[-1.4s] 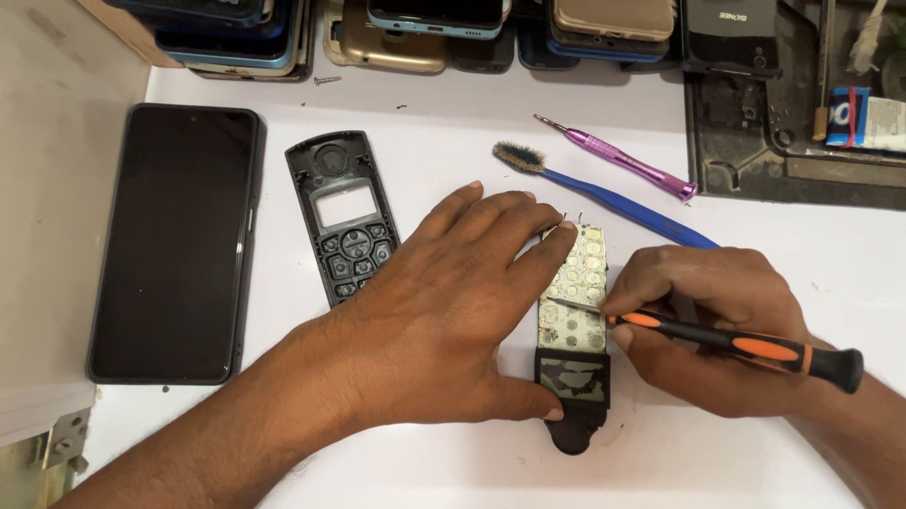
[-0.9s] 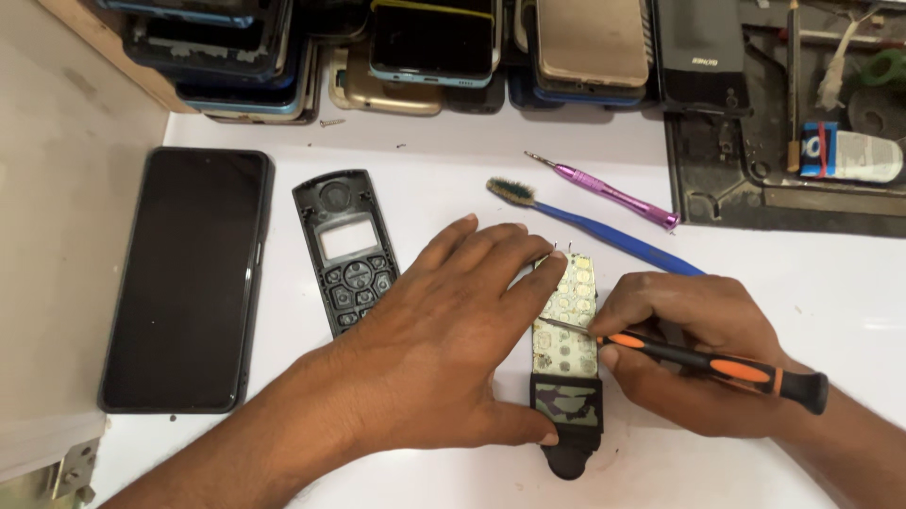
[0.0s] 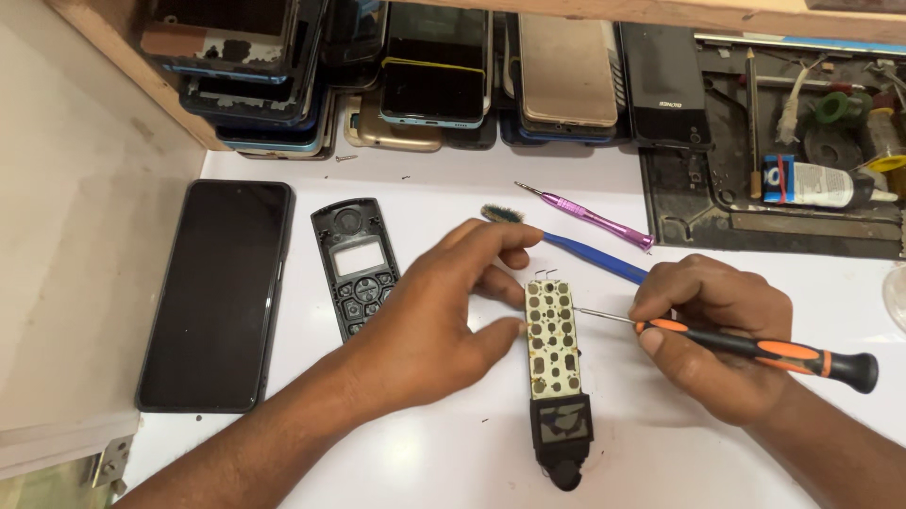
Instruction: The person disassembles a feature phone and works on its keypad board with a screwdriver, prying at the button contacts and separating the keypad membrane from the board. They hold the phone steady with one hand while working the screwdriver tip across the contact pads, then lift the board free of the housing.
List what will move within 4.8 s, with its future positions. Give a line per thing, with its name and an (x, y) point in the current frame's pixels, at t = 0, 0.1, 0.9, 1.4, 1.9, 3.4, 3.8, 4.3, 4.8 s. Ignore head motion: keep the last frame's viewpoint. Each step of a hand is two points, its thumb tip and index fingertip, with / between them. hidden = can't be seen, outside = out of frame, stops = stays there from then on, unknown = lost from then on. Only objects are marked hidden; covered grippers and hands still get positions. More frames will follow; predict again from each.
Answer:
orange and black screwdriver: (729, 344) (728, 345) (705, 332) (680, 331) (697, 323) (702, 326) (695, 327) stops
feature phone circuit board with keypad contacts and screen: (556, 376) (556, 376) (552, 377) (547, 307) (530, 309) stops
left hand: (515, 332)/(537, 240) (513, 316)/(531, 245) (593, 358)/(494, 288) (565, 348)/(543, 235) (550, 339)/(526, 276) (547, 340)/(525, 284) stops
right hand: (659, 337)/(646, 322) (658, 338)/(645, 322) (638, 319)/(635, 312) (615, 319)/(606, 301) (615, 313)/(613, 307) (593, 300)/(602, 301) (587, 308)/(593, 306) stops

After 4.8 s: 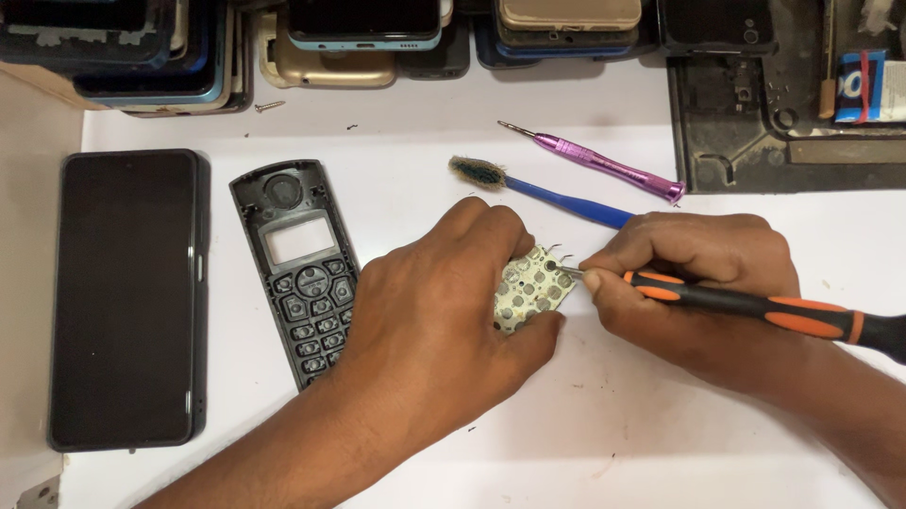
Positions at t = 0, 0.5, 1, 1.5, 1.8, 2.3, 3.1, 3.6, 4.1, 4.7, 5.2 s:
orange and black screwdriver: (736, 303) (739, 301) (738, 300) (744, 300) (740, 303) (732, 304) (813, 268) (804, 265) (783, 292) (769, 291) (775, 281)
feature phone circuit board with keypad contacts and screen: (518, 298) (518, 299) (520, 296) (523, 298) (522, 296) (518, 293) (505, 337) (512, 325) (516, 343) (515, 338) (525, 328)
left hand: (544, 327)/(513, 262) (546, 327)/(515, 261) (548, 325)/(517, 259) (546, 327)/(518, 263) (548, 327)/(518, 261) (547, 321)/(512, 253) (556, 288)/(541, 232) (519, 246)/(534, 225) (512, 287)/(526, 266) (571, 343)/(529, 234) (528, 363)/(523, 276)
right hand: (591, 282)/(599, 283) (597, 280)/(607, 281) (597, 280)/(610, 283) (601, 275)/(613, 276) (596, 282)/(614, 285) (587, 278)/(596, 275) (670, 212)/(667, 226) (666, 220)/(662, 227) (638, 256)/(642, 258) (630, 279)/(637, 282) (642, 264)/(643, 264)

